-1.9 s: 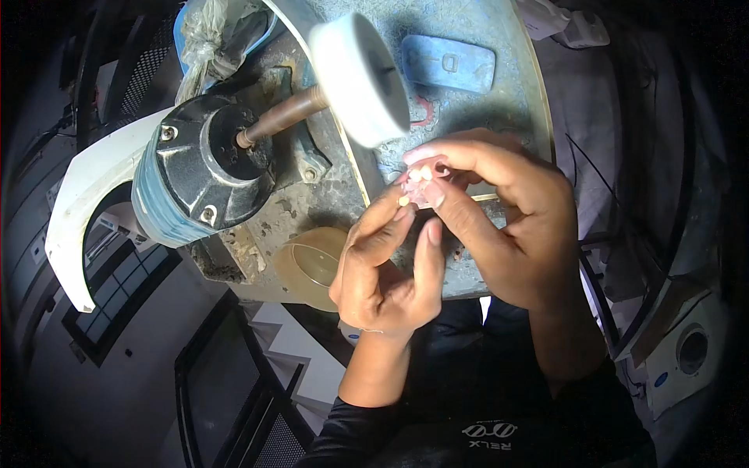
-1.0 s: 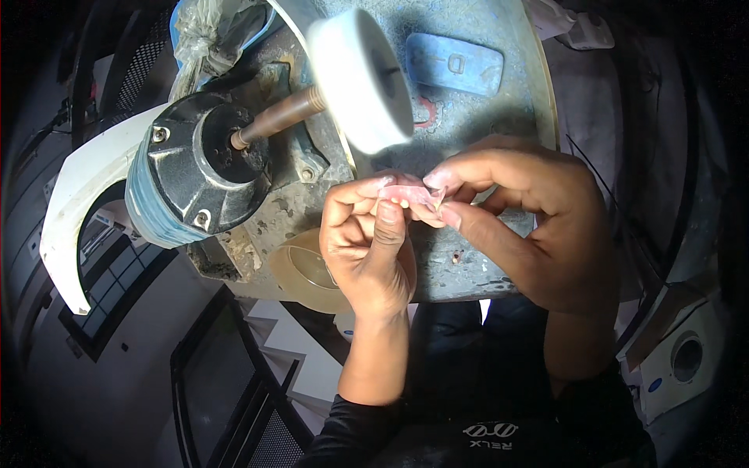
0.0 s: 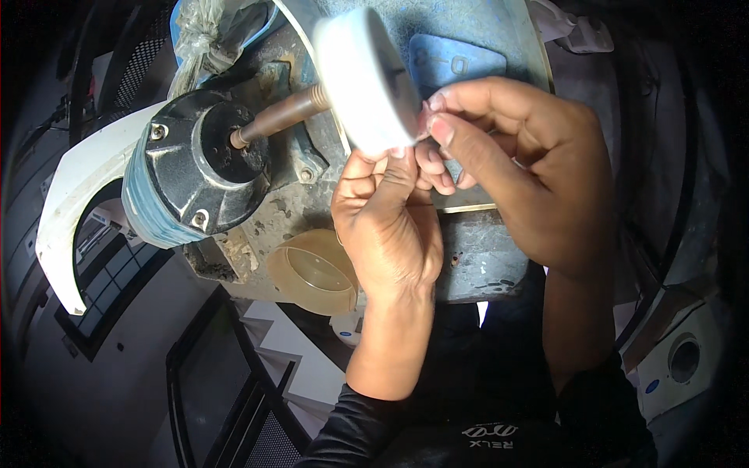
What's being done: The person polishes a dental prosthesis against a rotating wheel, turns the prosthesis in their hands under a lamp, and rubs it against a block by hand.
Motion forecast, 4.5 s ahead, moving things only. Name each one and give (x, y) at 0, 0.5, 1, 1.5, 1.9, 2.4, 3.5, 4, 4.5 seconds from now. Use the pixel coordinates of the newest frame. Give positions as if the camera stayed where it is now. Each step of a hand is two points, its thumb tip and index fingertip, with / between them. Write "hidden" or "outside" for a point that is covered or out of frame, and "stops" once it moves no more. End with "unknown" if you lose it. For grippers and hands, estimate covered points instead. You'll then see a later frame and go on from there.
pink partial denture with white teeth: (423, 124) (425, 129) (420, 130) (427, 125) (437, 135) (419, 135) (419, 133) (425, 130) (430, 122)
left hand: (394, 141)/(405, 133) (392, 154)/(412, 146) (387, 151)/(409, 141) (397, 146)/(406, 138) (406, 152)/(410, 148) (390, 151)/(405, 137) (378, 147)/(402, 136) (385, 152)/(414, 141) (408, 153)/(421, 127)
right hand: (454, 129)/(439, 108) (446, 126)/(435, 120) (443, 124)/(431, 116) (460, 127)/(441, 114) (471, 139)/(452, 127) (443, 128)/(431, 114) (432, 111)/(419, 104) (442, 118)/(427, 104) (454, 108)/(431, 93)

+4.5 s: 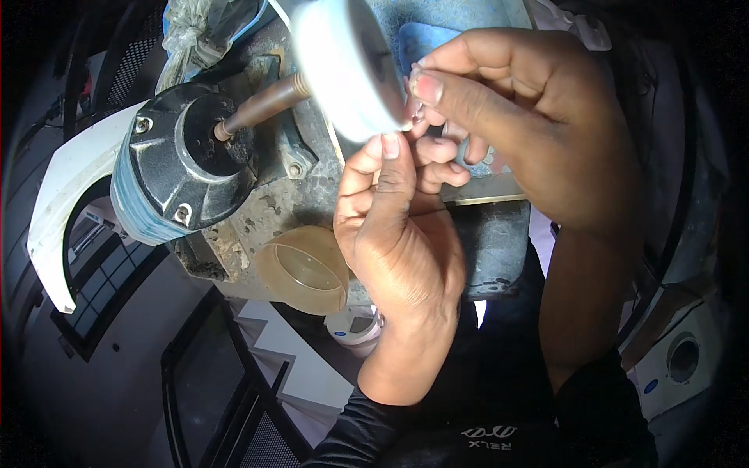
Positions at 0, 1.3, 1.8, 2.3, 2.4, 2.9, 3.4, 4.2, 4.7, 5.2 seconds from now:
pink partial denture with white teeth: (413, 108) (411, 105) (411, 121) (412, 119) (407, 123) (403, 125) (409, 117) (401, 120) (392, 115) (406, 127)
left hand: (392, 142)/(406, 115) (384, 141)/(397, 119) (384, 148)/(385, 134) unknown
right hand: (436, 90)/(412, 77) (424, 83)/(407, 70) (457, 116)/(434, 92) (462, 123)/(438, 94) (460, 122)/(437, 93) (427, 95)/(408, 75) (437, 103)/(419, 88) (437, 113)/(423, 102) (424, 111)/(414, 98) (457, 128)/(436, 100)

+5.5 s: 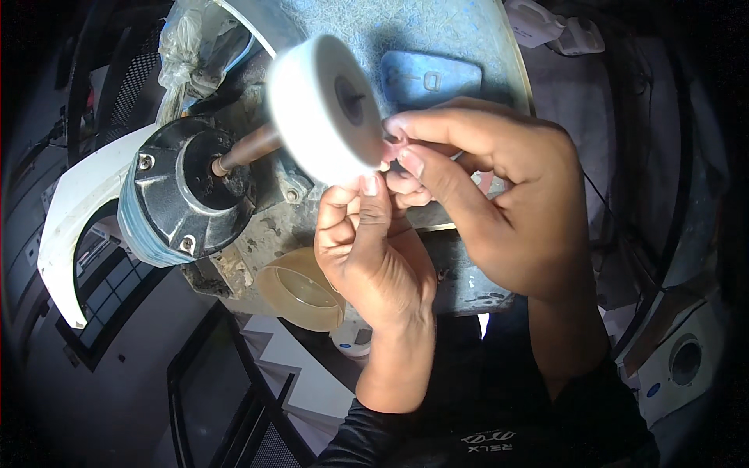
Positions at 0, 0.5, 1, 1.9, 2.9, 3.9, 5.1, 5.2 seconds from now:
pink partial denture with white teeth: (391, 152) (386, 151) (398, 159) (395, 149) (388, 148) (403, 150) (377, 180) (379, 187)
left hand: (370, 179)/(368, 166) (354, 168)/(367, 161) (365, 172)/(366, 167) (365, 161)/(374, 162) (352, 162)/(364, 156) (377, 172)/(375, 165) (361, 204)/(367, 191) (363, 212)/(366, 196)
right hand: (434, 151)/(414, 123) (412, 142)/(402, 125) (437, 165)/(417, 142) (428, 157)/(412, 141) (409, 152)/(397, 137) (442, 153)/(424, 124) (423, 174)/(406, 144) (430, 185)/(413, 154)

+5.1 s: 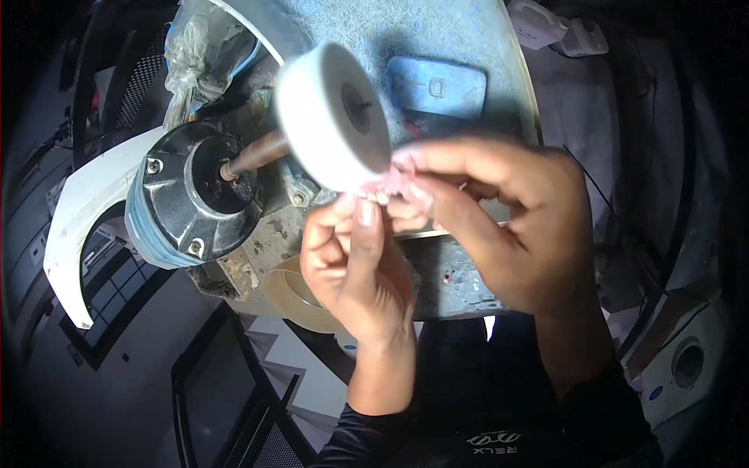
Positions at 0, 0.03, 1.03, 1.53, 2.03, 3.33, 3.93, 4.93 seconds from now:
pink partial denture with white teeth: (384, 185) (386, 192) (575, 137) (536, 292) outside outside outside outside
left hand: (368, 208)/(374, 196) (370, 216)/(373, 200) (436, 221)/(420, 204) (486, 320)/(467, 284) outside outside unknown
right hand: (429, 180)/(412, 151) (436, 190)/(419, 160) (610, 168)/(607, 124) (595, 305)/(594, 272) unknown

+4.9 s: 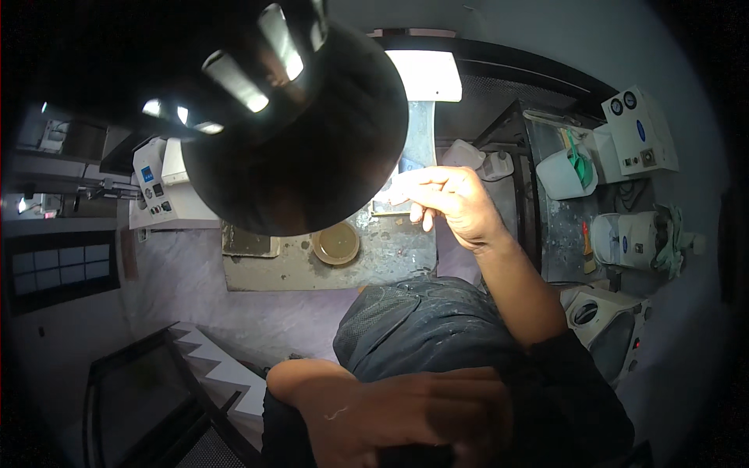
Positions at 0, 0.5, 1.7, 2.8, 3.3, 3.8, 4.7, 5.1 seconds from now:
pink partial denture with white teeth: (387, 195) (404, 198) (425, 199) (436, 194) (437, 195) (433, 188) (402, 194) (393, 186)
left hand: outside outside (459, 442)/(509, 384) (306, 364)/(271, 306) unknown
right hand: (414, 187)/(399, 184) (422, 189)/(410, 185) (447, 190)/(434, 192) (458, 185)/(448, 188) (461, 187)/(449, 186) (456, 178)/(445, 181) (413, 188)/(412, 188) (398, 180)/(398, 179)

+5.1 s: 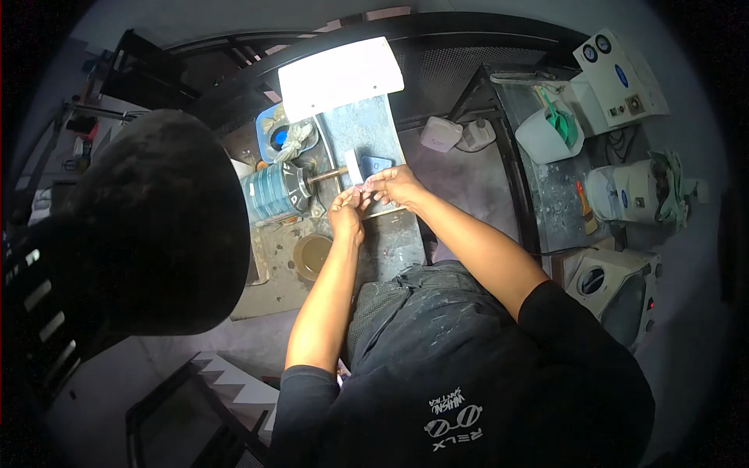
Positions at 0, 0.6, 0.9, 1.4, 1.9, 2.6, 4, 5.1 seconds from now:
pink partial denture with white teeth: (365, 187) (358, 190) (360, 189) (358, 190) (360, 186) (360, 201) hidden (371, 222)
left hand: (356, 188)/(356, 184) (348, 183)/(351, 180) (351, 185)/(349, 184) (349, 183)/(349, 183) (356, 183)/(353, 182) (349, 202)/(347, 198) (323, 243)/(322, 240) (369, 224)/(368, 219)
right hand: (368, 180)/(368, 179) (367, 177)/(363, 181) (367, 178)/(362, 183) (366, 175)/(363, 179) (369, 175)/(366, 175) (373, 196)/(367, 194) (435, 200)/(434, 192) (381, 220)/(380, 215)

